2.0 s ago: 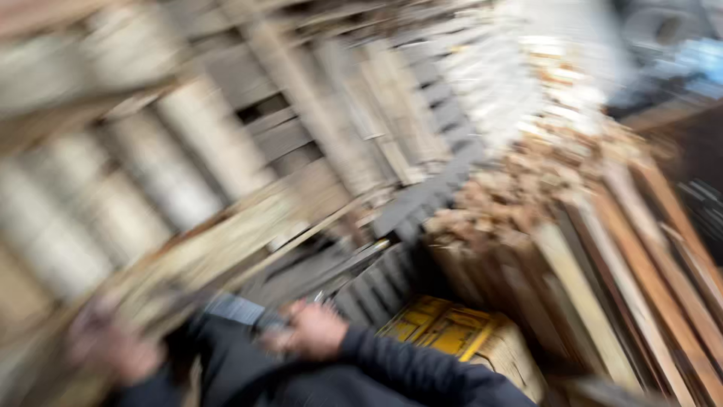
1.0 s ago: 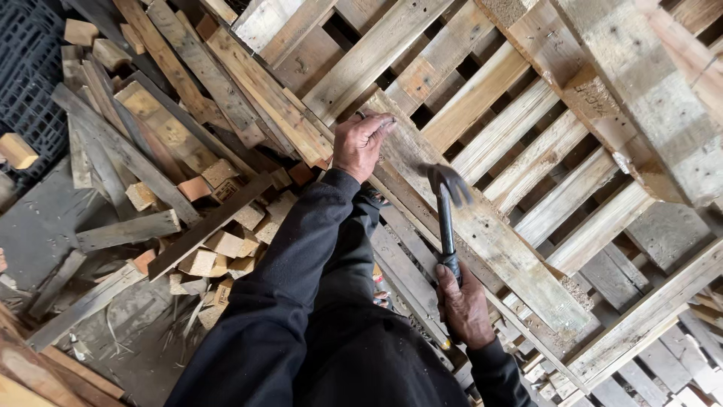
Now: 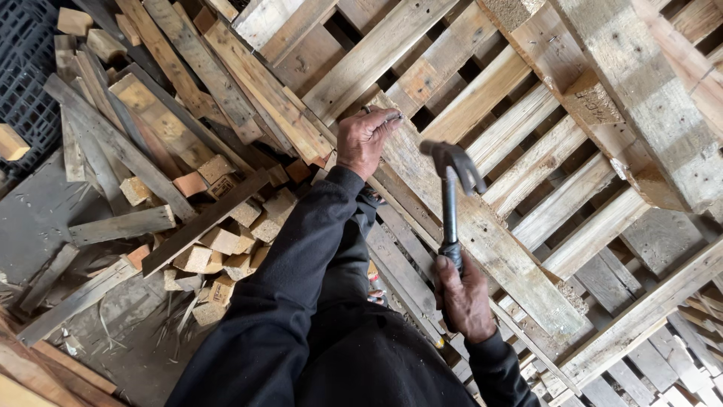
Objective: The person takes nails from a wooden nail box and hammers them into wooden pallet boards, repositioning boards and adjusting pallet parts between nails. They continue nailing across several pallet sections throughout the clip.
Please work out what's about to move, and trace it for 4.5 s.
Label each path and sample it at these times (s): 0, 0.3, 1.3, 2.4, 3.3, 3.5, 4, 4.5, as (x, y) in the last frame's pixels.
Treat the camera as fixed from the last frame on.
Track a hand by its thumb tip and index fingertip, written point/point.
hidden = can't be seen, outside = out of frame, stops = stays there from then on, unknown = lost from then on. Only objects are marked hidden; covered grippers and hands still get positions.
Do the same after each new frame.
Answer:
claw hammer with black grip: (450, 224) (447, 197) (470, 200) (452, 215) (701, 252) (559, 225) (505, 213) (473, 206)
handful of dark nails: (380, 116) (378, 115) hidden hidden (324, 77) (324, 76) (325, 73) (327, 71)
left hand: (401, 116)/(403, 110) (401, 118)/(403, 111) (373, 131)/(363, 127) (367, 128)/(361, 122) (328, 69)/(325, 76) (316, 62)/(318, 66) (323, 63)/(328, 68) (332, 53)/(333, 67)
right hand: (445, 265)/(440, 264) (443, 231)/(439, 234) (486, 215)/(464, 237) (444, 245)/(438, 251) (596, 264)/(573, 249) (500, 220)/(486, 208) (634, 257)/(631, 223) (454, 240)/(448, 247)

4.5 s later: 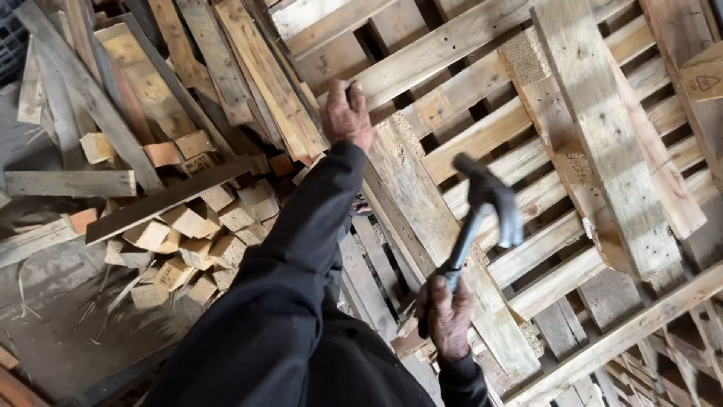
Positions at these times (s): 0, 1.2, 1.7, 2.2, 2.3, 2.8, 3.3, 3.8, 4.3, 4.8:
claw hammer with black grip: (461, 246) (448, 202) (546, 188) (621, 168) outside (499, 243) (448, 270) (453, 205) (450, 213) (441, 205)
handful of dark nails: (348, 88) (340, 124) hidden hidden hidden (338, 188) (368, 129) (379, 125) hidden hidden
left hand: (357, 74)/(354, 87) (378, 134)/(376, 121) (386, 181)/(354, 120) (365, 153)/(357, 118) (361, 165)/(341, 134) (329, 158)/(338, 146) (387, 125)/(388, 124) (404, 128)/(408, 121) (362, 71)/(357, 82) (347, 79)/(341, 83)
right hand: (440, 276)/(430, 279) (440, 248)/(437, 247) (517, 251)/(500, 255) (546, 260)/(525, 263) (667, 318)/(592, 261) (454, 268)/(444, 261) (429, 294)/(424, 292) (442, 246)/(437, 237) (458, 229)/(450, 232) (453, 226)/(447, 223)

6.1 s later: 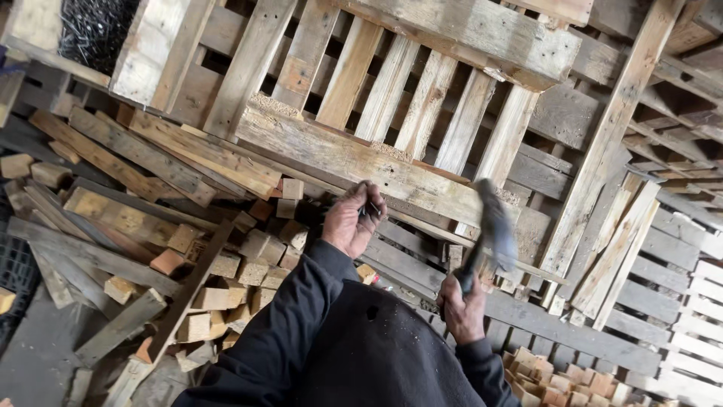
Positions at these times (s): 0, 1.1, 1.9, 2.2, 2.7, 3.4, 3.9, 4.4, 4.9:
claw hammer with black grip: (477, 254) (432, 254) (455, 240) (506, 212) (610, 218) (419, 222) (425, 233) (423, 247) (423, 241)
handful of dark nails: (367, 208) (367, 197) (384, 167) (374, 150) (370, 129) (363, 99) (342, 158) (347, 186) (357, 169)
left hand: (362, 186)/(370, 188) (367, 178)/(372, 184) (401, 170)/(402, 162) (396, 145)/(396, 140) (370, 99)/(370, 78) (364, 100)/(367, 91) (360, 156)/(362, 157) (348, 170)/(350, 178) (376, 167)/(375, 161)
right hand: (452, 277)/(449, 278) (420, 274)/(420, 281) (431, 274)/(429, 275) (475, 257)/(465, 253) (576, 250)/(531, 237) (425, 234)/(422, 248) (421, 251)/(422, 259) (420, 269)/(419, 277) (420, 268)/(422, 276)

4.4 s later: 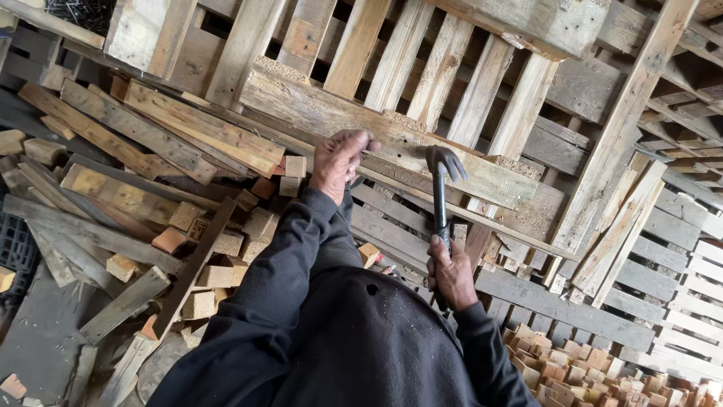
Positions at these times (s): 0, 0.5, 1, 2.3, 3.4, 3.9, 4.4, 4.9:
claw hammer with black grip: (439, 217) (441, 210) (479, 179) (415, 201) (415, 91) (430, 91) stops
weathered grey board with dark bands: (508, 11) (508, 11) (508, 11) (508, 11) (508, 11) outside outside outside
handful of dark nails: (361, 153) (371, 136) (365, 134) hidden hidden hidden hidden hidden
left hand: (363, 135)/(365, 144) (392, 133)/(390, 127) (382, 130)/(385, 117) (328, 60)/(326, 60) (312, 17)/(295, 16) outside outside outside
right hand: (434, 240)/(432, 250) (436, 238)/(436, 247) (474, 220)/(464, 224) (415, 210)/(417, 224) (486, 105)/(492, 105) (539, 88)/(543, 96) (642, 11)/(607, 37) (583, 74)/(571, 82)

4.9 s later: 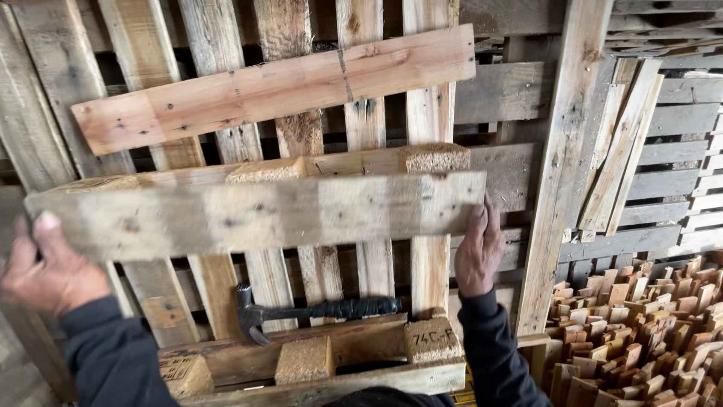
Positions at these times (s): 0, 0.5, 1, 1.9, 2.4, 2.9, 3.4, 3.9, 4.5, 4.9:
claw hammer with black grip: (316, 311) (316, 311) (316, 311) (316, 311) (291, 322) (354, 346) (505, 325) (483, 299) (526, 339) (499, 301)
weathered grey board with dark bands: (260, 215) (256, 227) (248, 195) (259, 196) (253, 190) stops
handful of dark nails: hidden hidden hidden hidden (364, 284) (368, 313) (407, 208) (418, 188) (429, 177) (434, 173)
left hand: (47, 221)/(36, 212) (36, 256)/(78, 278) (45, 246)/(51, 238) (63, 241)/(44, 238) (351, 269)/(362, 259) (358, 290)/(368, 295) (409, 212)/(410, 211) (435, 187)/(425, 183) (455, 179)/(454, 170) (462, 182)/(463, 172)
right hand: (485, 207)/(479, 190) (479, 224)/(475, 208) (474, 152)/(478, 135) (467, 203)/(464, 193) (345, 313)/(344, 292) (392, 355)/(400, 324) (475, 342)/(463, 348) (458, 325)/(447, 334) (476, 350)/(479, 338) (463, 318)/(468, 312)

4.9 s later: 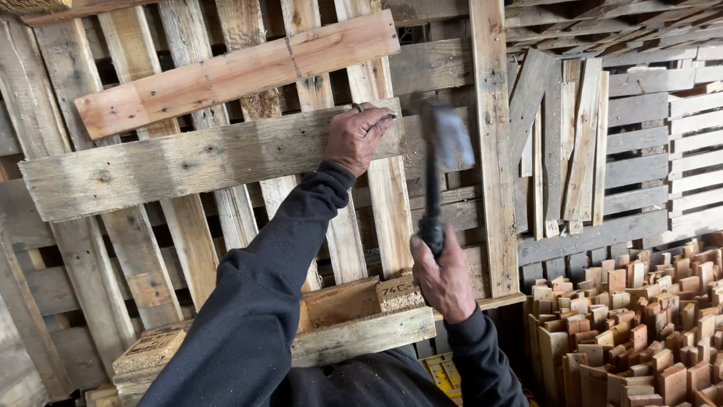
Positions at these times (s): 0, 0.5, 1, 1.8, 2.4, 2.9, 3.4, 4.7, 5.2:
claw hammer with black grip: (433, 203) (437, 186) (449, 188) (707, 220) (406, 207) (420, 205) (419, 209) (486, 246) (441, 236)
handful of dark nails: (371, 115) (339, 98) (334, 93) (329, 94) (341, 100) (279, 123) (342, 134) hidden hidden
left hand: (395, 120)/(395, 112) (349, 98)/(350, 88) (336, 87)/(339, 80) (331, 89)/(334, 87) (329, 99)/(328, 84) (303, 136)/(301, 137) (368, 139)/(369, 129) (321, 86)/(316, 91) (320, 85)/(314, 87)
right hand: (415, 242)/(422, 241) (434, 223)/(437, 227) (456, 209)/(449, 217) (619, 258)/(564, 214) (405, 234)/(405, 231) (414, 229)/(412, 230) (413, 237)/(411, 244) (457, 224)/(432, 221) (428, 204)/(425, 215)

